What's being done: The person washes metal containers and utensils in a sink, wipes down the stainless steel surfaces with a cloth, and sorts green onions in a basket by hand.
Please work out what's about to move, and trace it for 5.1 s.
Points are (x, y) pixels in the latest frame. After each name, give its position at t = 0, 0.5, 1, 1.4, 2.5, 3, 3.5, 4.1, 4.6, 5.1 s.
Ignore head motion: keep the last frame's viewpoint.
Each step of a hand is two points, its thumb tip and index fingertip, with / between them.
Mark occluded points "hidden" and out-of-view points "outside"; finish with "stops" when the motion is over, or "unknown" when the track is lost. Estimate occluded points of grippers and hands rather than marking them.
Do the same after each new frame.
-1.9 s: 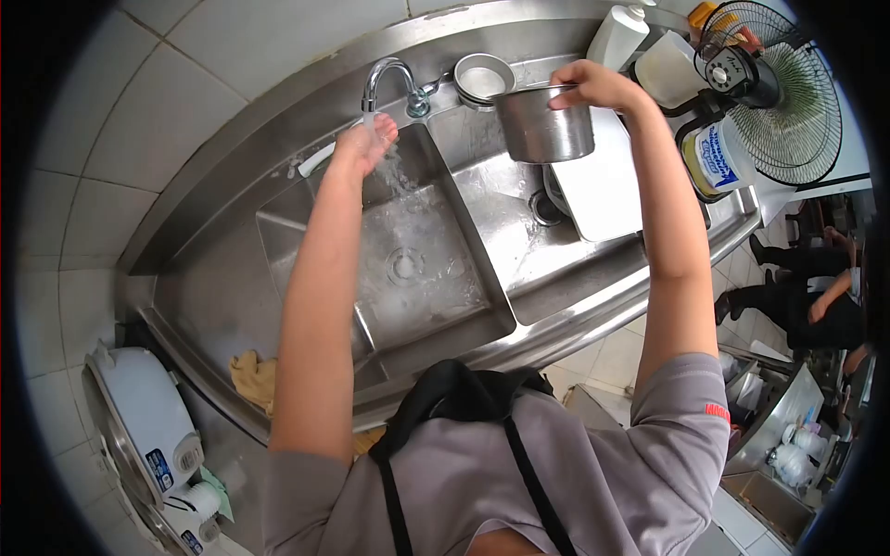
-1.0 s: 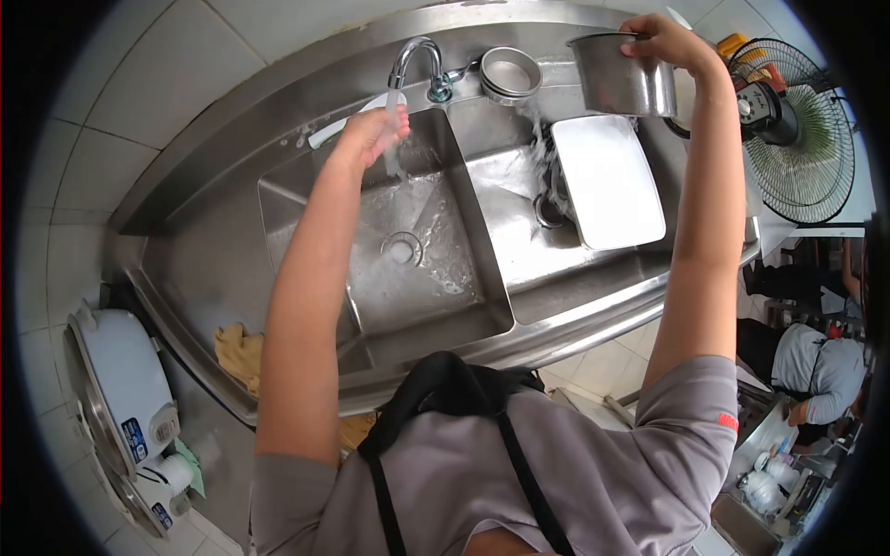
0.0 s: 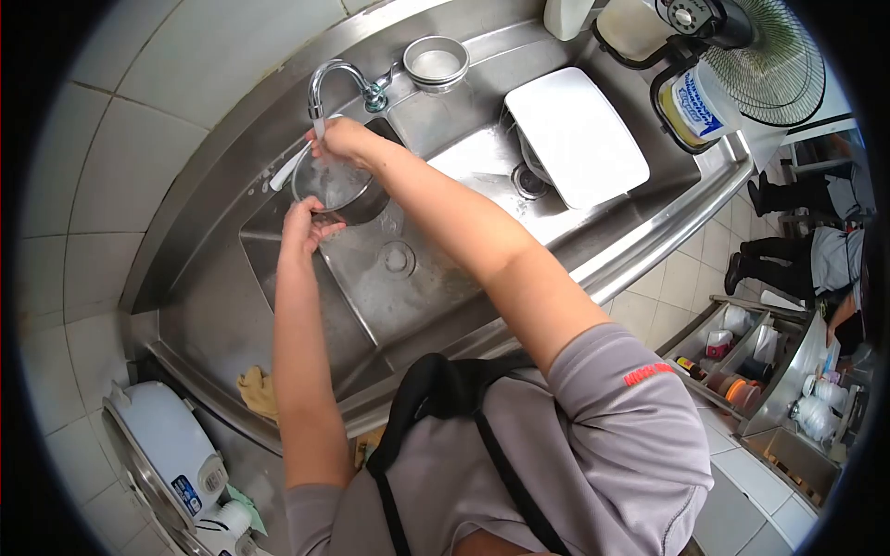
large steel pot: (338, 181) (403, 138) (469, 118) (522, 207) (338, 192) (346, 154) (479, 185) (400, 155) (349, 203) (342, 186)
left hand: (319, 202)/(321, 203) (329, 125)/(349, 141) (348, 125)/(358, 129) (340, 140)/(348, 144) (329, 215)/(338, 220) (314, 178)/(326, 191) (345, 123)/(353, 123) (332, 137)/(355, 158) (328, 214)/(337, 210) (319, 205)/(332, 203)
right hand: (311, 134)/(306, 142) (386, 124)/(367, 104) (469, 162)/(467, 162) (501, 219)/(493, 213) (301, 152)/(298, 159) (359, 208)/(356, 196) (512, 203)/(503, 190) (410, 146)/(415, 122) (320, 162)/(317, 166) (317, 139)/(305, 138)

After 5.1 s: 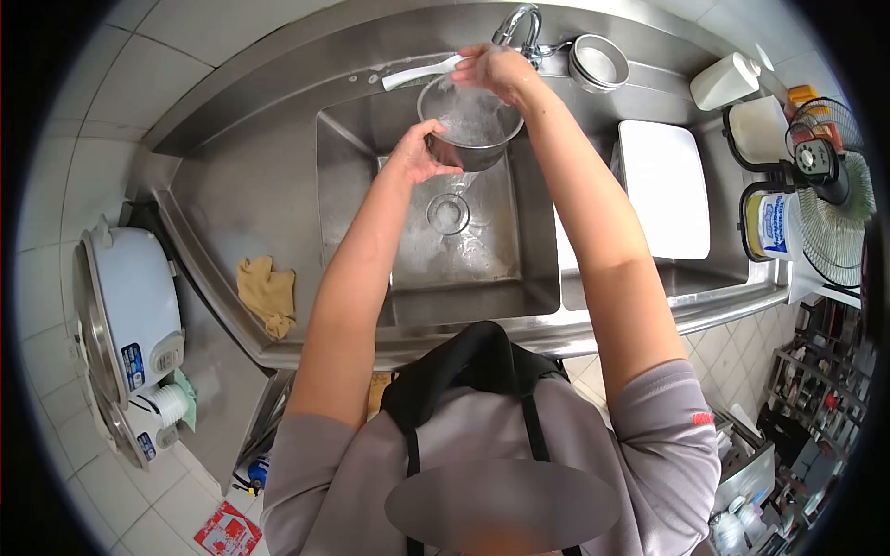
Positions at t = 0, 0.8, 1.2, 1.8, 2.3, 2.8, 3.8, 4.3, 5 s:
large steel pot: (470, 121) (443, 117) (365, 195) (461, 152) (465, 120) (469, 121) (479, 135) (482, 138) (480, 165)
left hand: (441, 126)/(448, 131) (406, 128)/(433, 127) (386, 206)/(393, 214) (432, 218)/(435, 221) (417, 224)/(421, 220) (449, 234)/(450, 226) (456, 234)/(449, 220) (452, 216)/(446, 213) (440, 198)/(443, 205)
right hand: (477, 64)/(460, 56) (468, 120)/(499, 99) (386, 238)/(372, 168) (490, 145)/(499, 146) (487, 120)/(495, 126) (494, 133)/(501, 138) (501, 147)/(503, 153) (504, 150)/(508, 154) (476, 188)/(516, 148)

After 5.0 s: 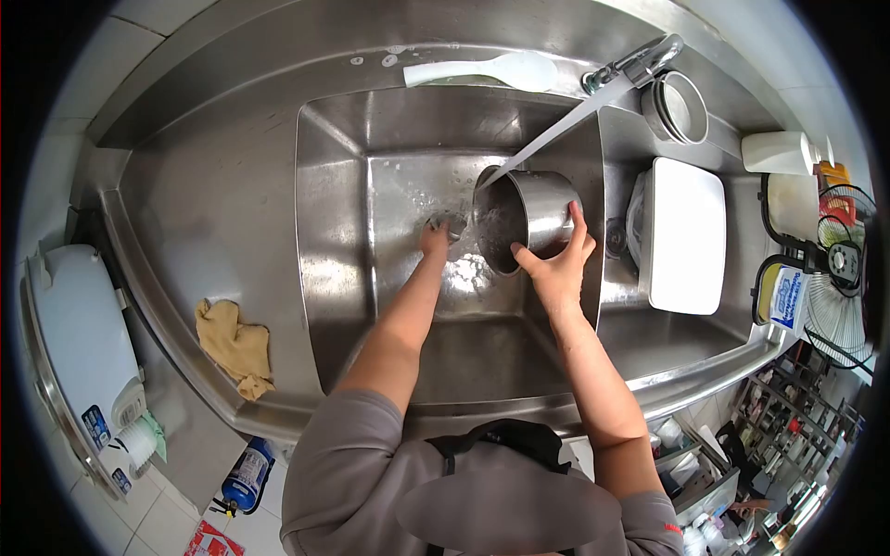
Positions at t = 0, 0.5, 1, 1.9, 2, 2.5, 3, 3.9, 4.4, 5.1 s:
large steel pot: (528, 218) (524, 229) (544, 204) (674, 214) (667, 210) (588, 180) (598, 235) (495, 189) (494, 193) (488, 267)
round metal drain strainer: (448, 224) (460, 229) (455, 199) (518, 155) (517, 156) (483, 196) (468, 204) (439, 220) (428, 242) (416, 268)
left hand: (442, 217)/(442, 224) (459, 225)/(456, 220) (449, 196)/(450, 194) (499, 141)/(514, 148) (497, 143)/(510, 147) (492, 165)/(496, 164) (519, 172)/(516, 168) (451, 187)/(446, 195) (445, 184)/(437, 185) (430, 218)/(416, 238)
right hand: (519, 250)/(579, 204) (514, 285)/(566, 213) (557, 237)/(613, 201) (628, 264)/(731, 227) (632, 255)/(733, 228) (609, 217)/(652, 198) (574, 314)/(648, 246) (552, 183)/(592, 165) (505, 260)/(497, 211) (512, 283)/(499, 272)

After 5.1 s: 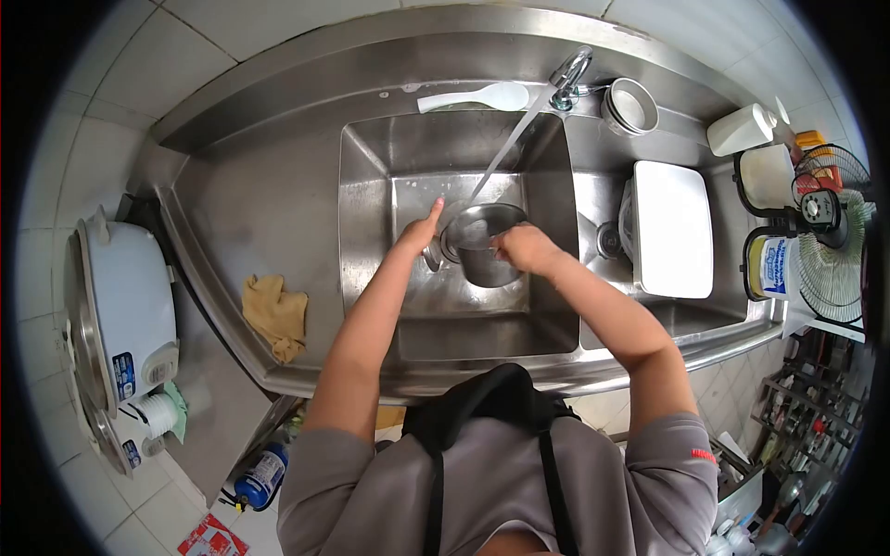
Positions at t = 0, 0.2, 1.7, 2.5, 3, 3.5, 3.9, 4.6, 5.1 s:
large steel pot: (485, 243) (490, 221) (488, 228) (503, 240) (500, 171) (509, 201) (496, 225) (518, 242) (504, 229)
round metal drain strainer: (431, 256) (420, 260) hidden hidden (397, 235) (426, 245) (437, 267) (451, 236) (458, 238)
left hand: (441, 211)/(431, 232) (421, 236)/(413, 231) (396, 265)/(396, 263) (394, 252)/(394, 246) (391, 239)/(396, 220) (429, 234)/(432, 229) (448, 249)/(448, 242) (465, 245)/(467, 239) (473, 250)/(462, 255)
right hand: (505, 255)/(495, 247) (484, 209)/(476, 203) (492, 214)/(486, 198) (536, 218)/(528, 214) (505, 176)/(493, 166) (469, 244)/(472, 248) (448, 262)/(445, 262) (533, 238)/(526, 228) (515, 231)/(510, 223)

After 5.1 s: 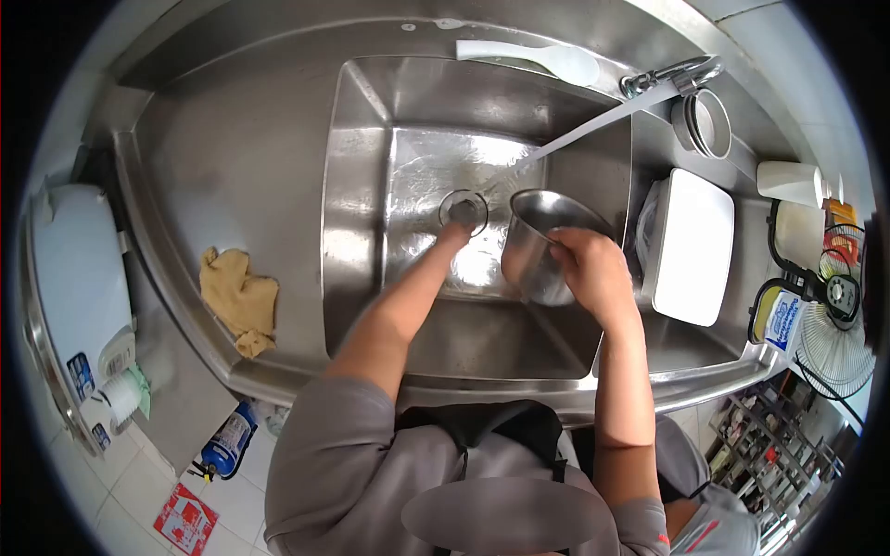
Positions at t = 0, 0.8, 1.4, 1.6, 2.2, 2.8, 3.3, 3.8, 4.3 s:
large steel pot: (549, 245) (528, 187) (496, 193) (476, 194) (487, 213) (485, 220) (475, 212) (454, 223) (391, 230)
small steel bowl: (709, 124) (709, 124) (709, 124) (701, 119) (724, 128) (728, 106) (767, 189) (569, 145) (549, 160)
left hand: (479, 228)/(463, 229) (509, 140)/(511, 126) (489, 234)/(528, 229) (473, 238)/(515, 227) (477, 257)/(516, 252) (475, 262)/(508, 250) (469, 256)/(507, 247) (413, 215)/(432, 173) (346, 229)/(346, 188)
right hand: (563, 252)/(558, 238) (545, 139)/(532, 132) (728, 155)/(733, 168) (721, 147)/(728, 155) (737, 141)/(735, 144) (726, 92)/(718, 84) (783, 169)/(779, 156) (592, 133)/(583, 111) (591, 156)/(565, 121)

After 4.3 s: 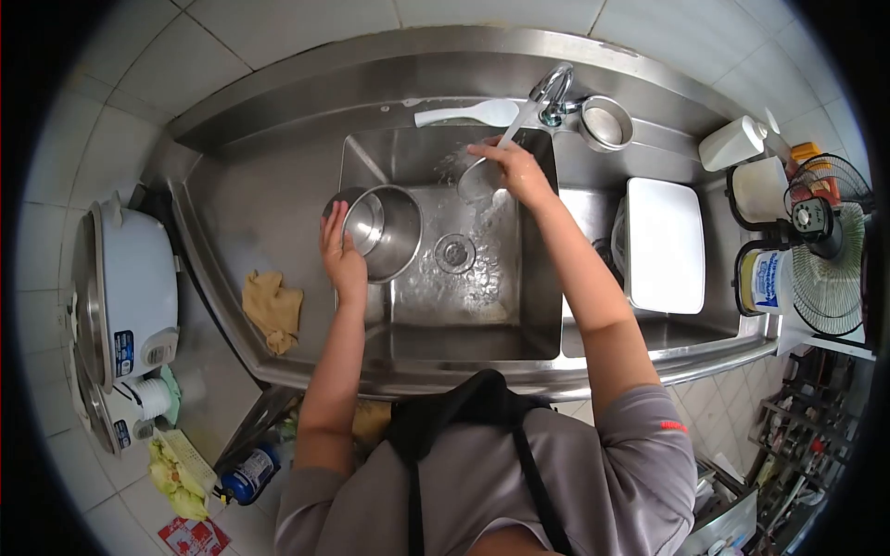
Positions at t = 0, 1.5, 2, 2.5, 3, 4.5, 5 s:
large steel pot: (374, 232) (430, 237) (395, 235) (385, 241) (382, 239) (436, 224) (466, 197)
small steel bowl: (481, 181) (432, 245) (396, 241) (389, 245) (382, 238) hidden hidden
small steel bowl: (605, 124) (610, 128) (493, 168) (491, 166) (492, 169) (428, 228) (465, 202)
left hand: (347, 232)/(346, 206) (392, 240)/(392, 227) (355, 243)/(352, 228) (347, 248)/(346, 233) (341, 246)/(337, 231) (398, 211)/(402, 199) (432, 184)/(435, 172)
right hand: (504, 168)/(475, 148) (617, 142)/(626, 138) (506, 171)/(503, 145) (495, 172)/(495, 154) (491, 146)/(470, 149) (441, 202)/(439, 196) (482, 156)/(475, 154)

